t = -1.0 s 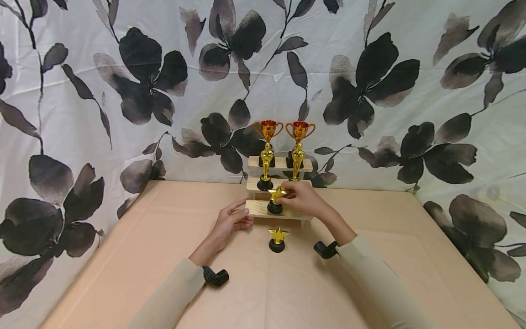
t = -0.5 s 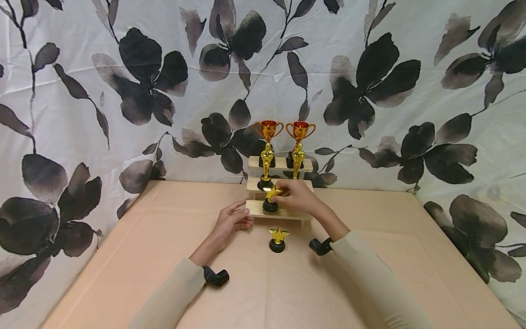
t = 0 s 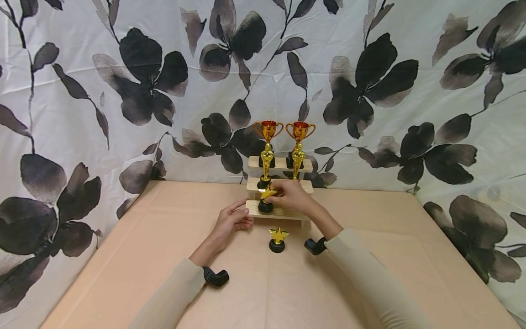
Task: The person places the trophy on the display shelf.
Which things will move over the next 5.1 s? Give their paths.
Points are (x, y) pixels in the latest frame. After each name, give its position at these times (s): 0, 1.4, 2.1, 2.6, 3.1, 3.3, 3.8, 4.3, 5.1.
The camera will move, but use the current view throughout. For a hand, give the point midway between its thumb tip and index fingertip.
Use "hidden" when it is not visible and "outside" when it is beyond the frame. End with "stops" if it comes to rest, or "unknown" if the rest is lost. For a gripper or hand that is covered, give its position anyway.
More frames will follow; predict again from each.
right hand: (276, 200) (272, 201) (283, 199) (295, 203) (300, 216) (299, 220) (295, 229) (289, 233) (283, 238)

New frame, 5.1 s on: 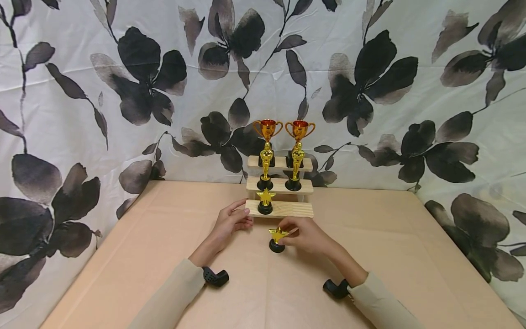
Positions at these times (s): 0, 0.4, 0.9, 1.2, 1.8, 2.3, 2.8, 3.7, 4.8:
gold star trophy with black base: (278, 239) (277, 239) (277, 240) (277, 239) (278, 240) (278, 239) (279, 238) (281, 234) (287, 225)
right hand: (283, 238) (283, 242) (284, 241) (285, 241) (285, 241) (285, 240) (285, 239) (288, 234) (296, 228)

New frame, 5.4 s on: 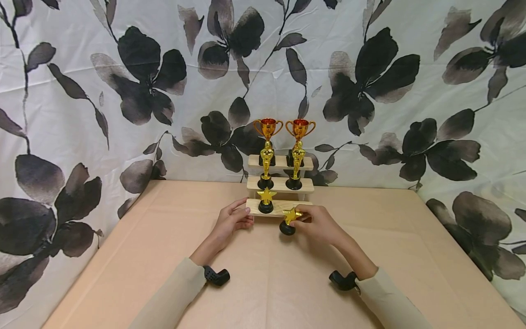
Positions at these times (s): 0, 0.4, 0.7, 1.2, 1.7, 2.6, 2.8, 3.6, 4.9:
gold star trophy with black base: (289, 221) (290, 219) (291, 217) (295, 213) (295, 209) (296, 203) stops
right hand: (298, 223) (299, 220) (300, 218) (303, 214) (304, 209) (304, 203) stops

